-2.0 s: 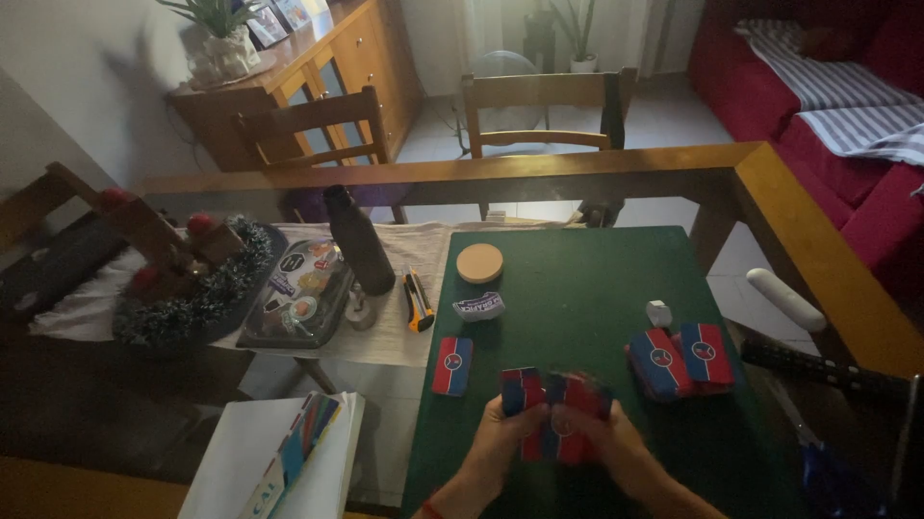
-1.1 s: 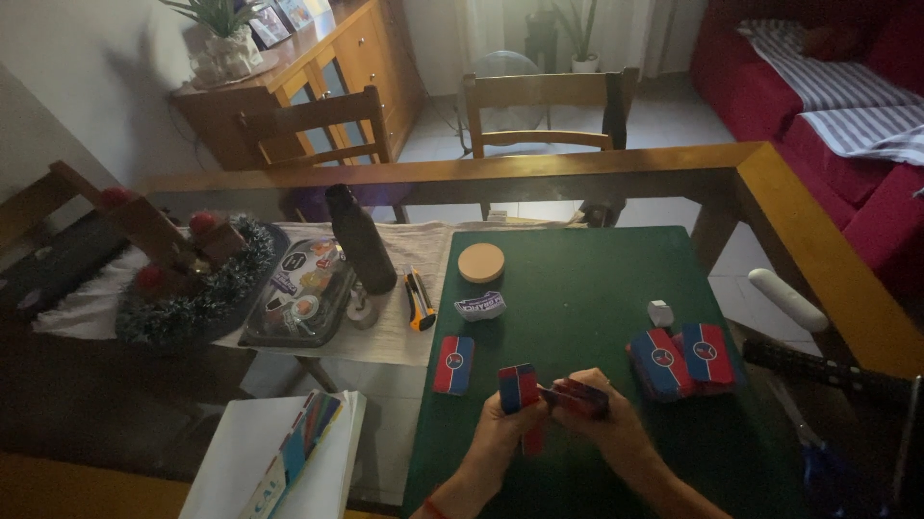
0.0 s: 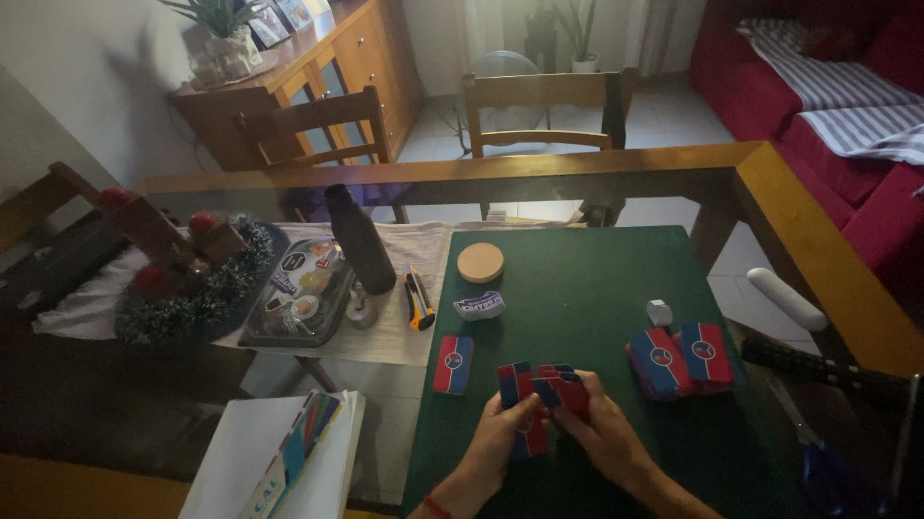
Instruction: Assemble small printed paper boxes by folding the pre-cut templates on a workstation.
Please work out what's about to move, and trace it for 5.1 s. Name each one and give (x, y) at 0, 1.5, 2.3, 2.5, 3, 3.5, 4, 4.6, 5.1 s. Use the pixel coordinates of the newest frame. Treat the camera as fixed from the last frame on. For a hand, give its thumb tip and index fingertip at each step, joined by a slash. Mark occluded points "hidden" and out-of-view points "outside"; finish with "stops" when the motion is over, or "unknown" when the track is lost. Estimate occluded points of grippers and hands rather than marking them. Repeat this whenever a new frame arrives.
stack of red and blue cards: (563, 394) (581, 399) (572, 404) (574, 404) (581, 404) (587, 399) (582, 403) (591, 394) (581, 402)
left hand: (532, 396)/(538, 393) (530, 393)/(537, 382) (546, 409)/(544, 405) (537, 397)/(537, 394) (543, 409)/(542, 393) (530, 395)/(540, 389) (544, 409)/(542, 395) (538, 401)/(539, 393) (520, 397)/(529, 384)
right hand: (561, 408)/(558, 380) (571, 396)/(566, 378) (552, 408)/(549, 389) (553, 406)/(552, 390) (565, 401)/(561, 390) (576, 394)/(572, 387) (571, 396)/(564, 392) (577, 388)/(578, 372) (568, 394)/(572, 378)

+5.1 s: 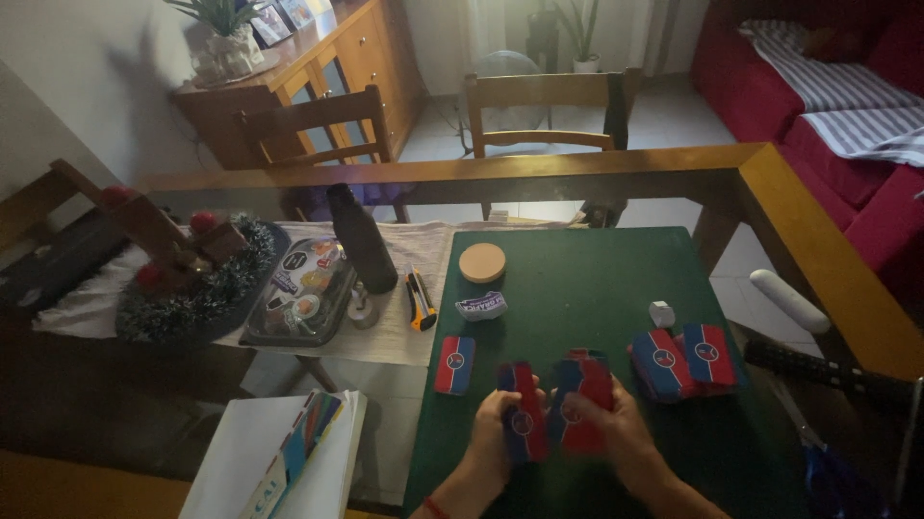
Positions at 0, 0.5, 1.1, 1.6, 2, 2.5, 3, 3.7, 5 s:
stack of red and blue cards: (583, 401) (585, 401) (587, 398) (577, 404) (588, 388) (584, 387) (582, 390) (573, 381) (578, 379)
left hand: (522, 395)/(531, 382) (542, 402)/(540, 390) (543, 397)/(542, 387) (542, 397)/(544, 387) (533, 387)/(537, 389) (533, 388)/(548, 383) (547, 393)/(555, 387) (549, 398)/(558, 397) (535, 385)/(541, 378)
right hand: (570, 392)/(574, 377) (573, 392)/(578, 377) (566, 393)/(566, 373) (563, 402)/(568, 374) (578, 397)/(590, 366) (572, 396)/(577, 360) (582, 400)/(578, 378) (567, 400)/(569, 358) (571, 383)/(592, 347)

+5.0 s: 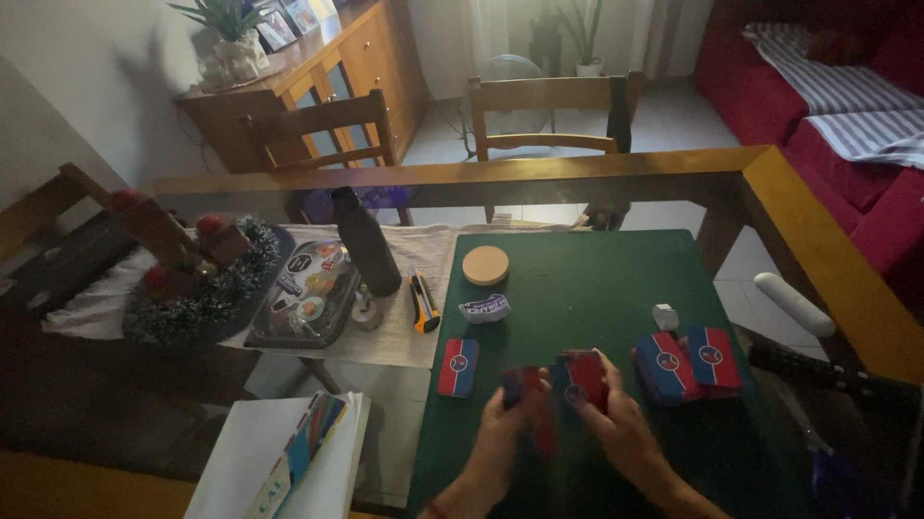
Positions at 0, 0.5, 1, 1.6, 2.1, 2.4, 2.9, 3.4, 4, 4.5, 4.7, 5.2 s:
stack of red and blue cards: (530, 407) (522, 412) (531, 400) (550, 402) (534, 402) (548, 403) (563, 406) (567, 416) (570, 412) (575, 416) (553, 409) (566, 411)
left hand: (538, 390)/(545, 382) (523, 395)/(528, 388) (547, 407)/(546, 394) (547, 402)/(560, 386) (539, 395)/(548, 389) (551, 400)/(553, 396) (571, 421)/(571, 401) (556, 404)/(571, 403) (569, 409)/(577, 406) (561, 401)/(581, 401) (535, 391)/(514, 403) (566, 401)/(569, 400)
right hand: (575, 388)/(596, 351) (579, 404)/(598, 350) (562, 412)/(574, 364) (563, 420)/(564, 369) (602, 386)/(578, 390) (576, 391)/(578, 368) (565, 418)/(567, 377) (586, 411)/(581, 412) (579, 401)/(588, 377) (595, 392)/(586, 409) (620, 381)/(609, 373) (580, 400)/(585, 426)

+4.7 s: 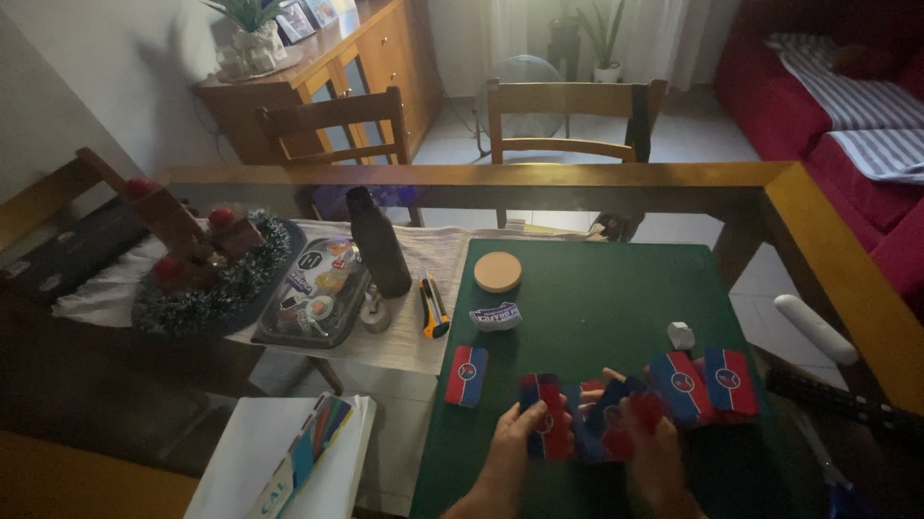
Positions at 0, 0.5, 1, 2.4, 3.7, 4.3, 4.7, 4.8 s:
stack of red and blue cards: (556, 420) (570, 423) (576, 423) (577, 425) (570, 419) (572, 416) (577, 426) (577, 423)
left hand: (539, 401)/(517, 411) (571, 414)/(574, 413) (573, 421)/(578, 420) (564, 415)/(575, 410) (553, 405)/(563, 401) (559, 407)/(568, 408) (567, 413)/(582, 409) (568, 417)/(583, 406)
right hand: (626, 395)/(615, 386) (585, 412)/(588, 438) (587, 417)/(597, 430) (595, 410)/(593, 415) (594, 408)/(637, 395) (606, 397)/(621, 397) (603, 410)/(604, 427) (603, 416)/(585, 400)

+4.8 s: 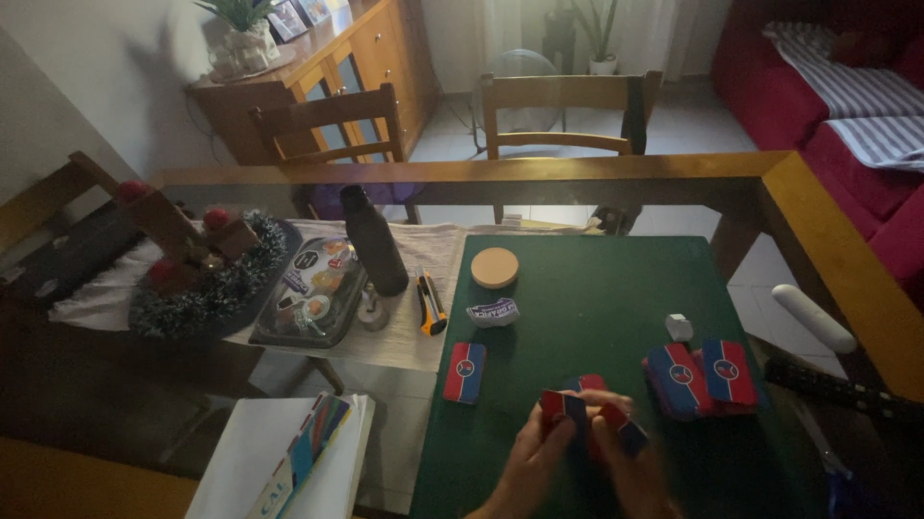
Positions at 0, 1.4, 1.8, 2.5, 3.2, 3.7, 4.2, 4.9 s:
stack of red and blue cards: (577, 418) (552, 418) (550, 417) (602, 416) (585, 415) stops
stack of red and blue cards: (585, 385) (585, 385) (585, 385) (585, 385) (586, 423) stops
small stack of red and blue cards: (465, 372) (465, 372) (465, 372) (465, 372) (465, 372) (460, 367) (456, 364) (445, 360)
left hand: (568, 412)/(582, 401) (550, 428)/(558, 405) (552, 428)/(558, 402) (553, 423)/(543, 388) (571, 406)/(552, 381) (491, 367)/(462, 324) (467, 381)/(428, 330) (456, 379)/(419, 337)
right hand: (603, 410)/(585, 395) (569, 440)/(565, 388) (566, 443)/(564, 391) (623, 408)/(619, 372) (591, 405)/(602, 366) (592, 394)/(599, 357) (583, 407)/(592, 367) (582, 402)/(592, 363)

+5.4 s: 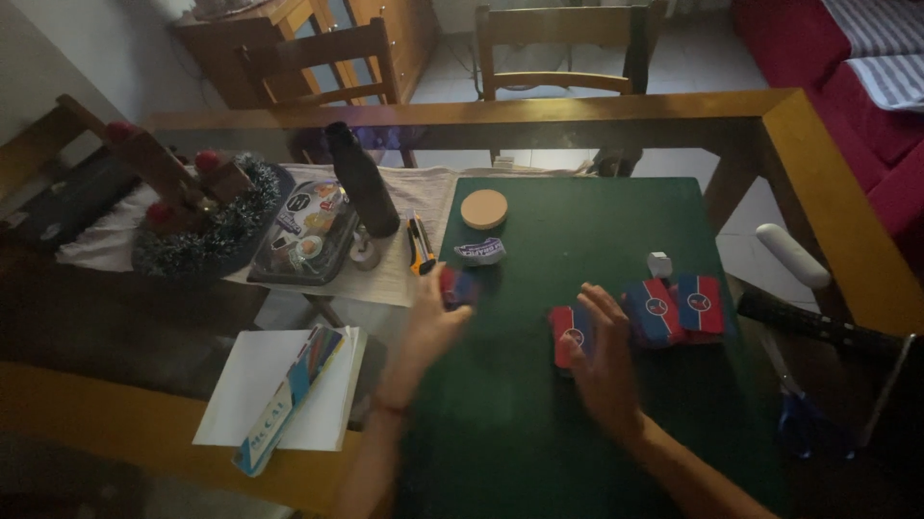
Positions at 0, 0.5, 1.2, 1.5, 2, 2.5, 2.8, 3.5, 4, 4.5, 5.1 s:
small stack of red and blue cards: (458, 288) (557, 338) (550, 366) (554, 358) (556, 359) (557, 353) (555, 349) (528, 335) (566, 363) (572, 356) (579, 346)
left hand: (473, 312)/(444, 266) (568, 357)/(557, 317) (560, 378)/(579, 372) (570, 363)/(582, 358) (573, 369)/(579, 365) (563, 354)/(575, 340) (562, 349)/(571, 334) (542, 327)/(554, 329) (556, 343)/(585, 358) (565, 349)/(586, 356) (552, 334)/(538, 342)
right hand: (569, 337)/(581, 297) (573, 348)/(573, 323) (578, 366)/(570, 350) (588, 349)/(586, 316) (586, 355)/(578, 345) (598, 343)/(584, 319) (591, 346)/(579, 322) (613, 328)/(591, 336) (581, 354)/(579, 357) (606, 338)/(588, 359) (625, 321)/(614, 347)

